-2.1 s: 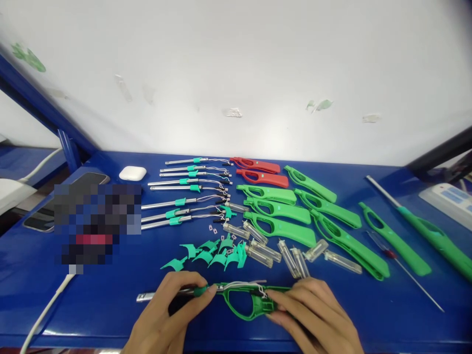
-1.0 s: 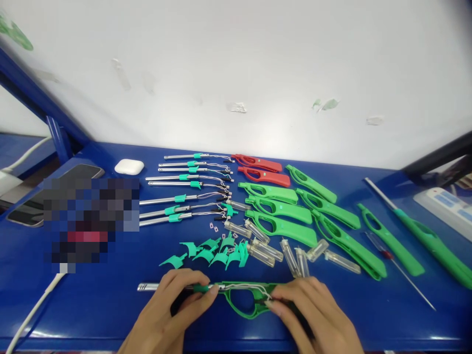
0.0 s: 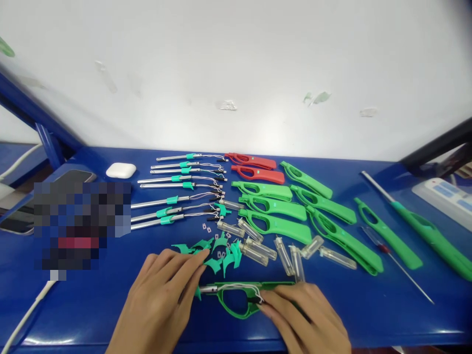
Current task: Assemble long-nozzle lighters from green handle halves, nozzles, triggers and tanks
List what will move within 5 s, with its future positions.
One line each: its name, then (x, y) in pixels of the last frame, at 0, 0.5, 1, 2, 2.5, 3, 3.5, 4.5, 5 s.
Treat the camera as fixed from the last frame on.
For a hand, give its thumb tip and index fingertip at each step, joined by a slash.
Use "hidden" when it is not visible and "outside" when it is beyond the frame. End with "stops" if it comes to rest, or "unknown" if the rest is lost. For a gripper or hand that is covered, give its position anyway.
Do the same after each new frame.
metal nozzle with wires: (201, 290) (173, 291) (178, 287) (179, 287) (180, 287) (179, 289) (179, 289) (180, 289) (174, 290)
teal trigger: (213, 265) (245, 301) (247, 299) stops
left hand: (196, 267)/(208, 251) (206, 309)/(235, 295) (213, 302)/(239, 290) (213, 300)/(240, 289) (214, 299)/(241, 287) (214, 303)/(237, 290) (216, 300)/(241, 291) (229, 312)/(244, 297) (227, 307)/(243, 293)
right hand: (270, 302)/(262, 294) (273, 303)/(265, 296) (269, 302)/(261, 296) (276, 303)/(265, 298) (272, 303)/(268, 304) (274, 303)/(268, 304) (272, 305)/(267, 304) (272, 306)/(262, 299) (299, 276)/(294, 269)

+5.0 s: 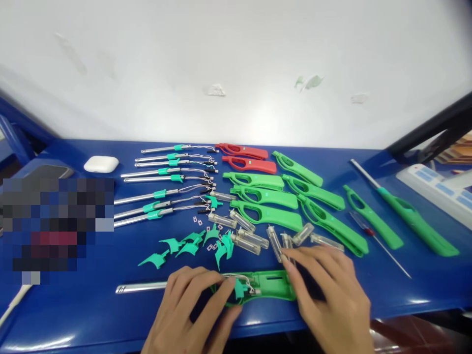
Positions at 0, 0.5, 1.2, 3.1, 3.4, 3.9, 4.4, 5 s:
green handle half with slot: (264, 286) (263, 286) (263, 286) (265, 286) (258, 288) (253, 291) (254, 291) (248, 293)
metal nozzle with wires: (164, 286) (135, 290) (135, 290) hidden (165, 286) stops
clear fuel tank: (275, 243) (272, 239) (298, 251) (314, 292) (281, 317) (269, 333) (269, 332) (258, 319)
left hand: (219, 298)/(235, 284) (207, 257)/(218, 250) (204, 246)/(212, 246) unknown
right hand: (290, 263)/(285, 257) (276, 244)/(281, 240) (288, 254)/(289, 249) (285, 282)/(298, 293) (270, 288)/(277, 305) (269, 300)/(262, 302) (268, 297)/(261, 299) (263, 274)/(255, 302)

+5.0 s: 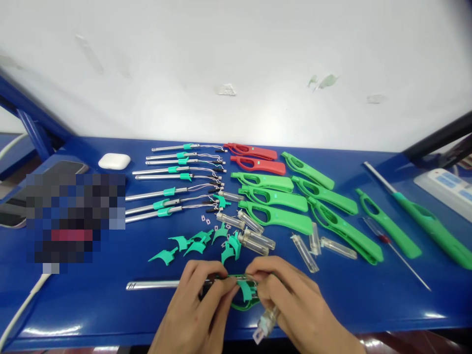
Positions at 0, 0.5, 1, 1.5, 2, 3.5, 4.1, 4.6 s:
green handle half with slot: (255, 294) (258, 294) (261, 295) (270, 292) (269, 292) stops
clear fuel tank: (267, 322) (281, 307) (292, 311) (281, 279) (280, 281) (275, 284) stops
left hand: (222, 284)/(238, 286) (224, 283)/(236, 286) (232, 283)/(246, 267) (237, 280)/(256, 271) (237, 281)/(256, 274) (241, 286)/(258, 281) (243, 283)/(256, 279) (240, 285)/(257, 284)
right hand: (272, 276)/(263, 304) (268, 280)/(272, 309) (264, 275)/(282, 307) (286, 281)/(276, 276) (284, 281)/(273, 275) (278, 284)/(267, 278) (280, 283)/(268, 275) (277, 285)/(266, 279)

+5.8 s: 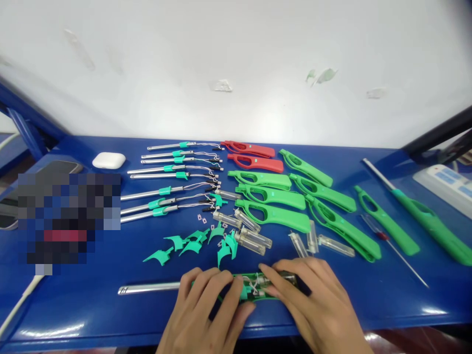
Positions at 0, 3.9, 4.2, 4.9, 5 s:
green handle cover half: (387, 223) (238, 296) (239, 297) (240, 292) (240, 292)
left hand: (236, 300)/(243, 283) (183, 292)/(207, 273) (189, 289)/(211, 275) stops

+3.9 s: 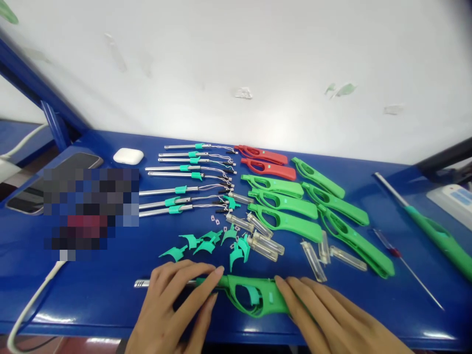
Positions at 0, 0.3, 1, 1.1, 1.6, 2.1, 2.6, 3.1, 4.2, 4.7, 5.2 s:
metal nozzle with wires: (190, 283) (193, 284) (192, 285) (193, 285) (194, 284) (189, 297) (196, 294) (170, 286) (176, 299) (171, 303) (169, 306)
teal trigger: (253, 295) (252, 296) (252, 295) (252, 295) (253, 294) (259, 311) (262, 317) (264, 318) hidden hidden hidden
green handle cover half: (271, 296) (269, 297) (269, 293) (269, 294) (269, 292) (277, 315) (286, 325) (285, 319) (274, 303) hidden hidden
left hand: (198, 289)/(222, 272) (203, 287)/(225, 275) (200, 286)/(224, 276) (201, 286)/(224, 277) (200, 289)/(226, 276) (194, 302)/(209, 289) (207, 305)/(228, 285) (196, 307)/(231, 289) unknown

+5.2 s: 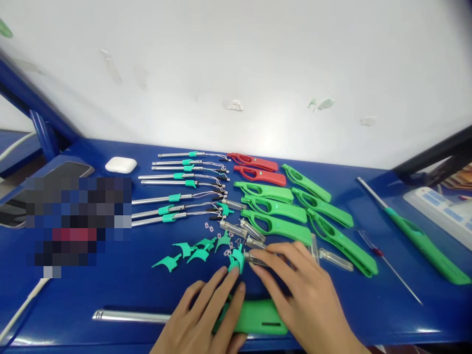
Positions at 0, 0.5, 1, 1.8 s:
green handle half with slot: (252, 317) (250, 315) (250, 315) (245, 305)
metal nozzle with wires: (162, 319) (162, 320) (162, 320) (154, 324)
left hand: (244, 324)/(245, 289) (241, 320)/(243, 288) (239, 320)/(242, 290) (229, 311)/(235, 282)
right hand: (260, 264)/(250, 253) (254, 259)/(241, 253) (243, 253)/(234, 257) (241, 257)/(229, 260)

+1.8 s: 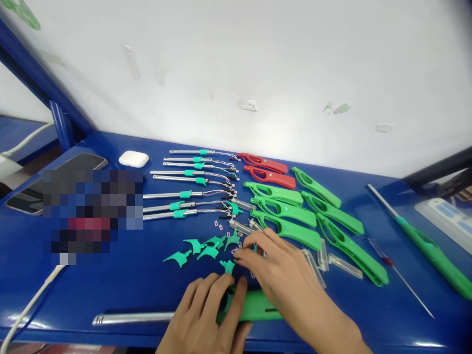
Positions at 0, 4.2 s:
metal nozzle with wires: (165, 317) (174, 312)
left hand: (238, 309)/(245, 281) (261, 319)/(269, 306)
right hand: (250, 257)/(238, 259) (303, 301)/(298, 302)

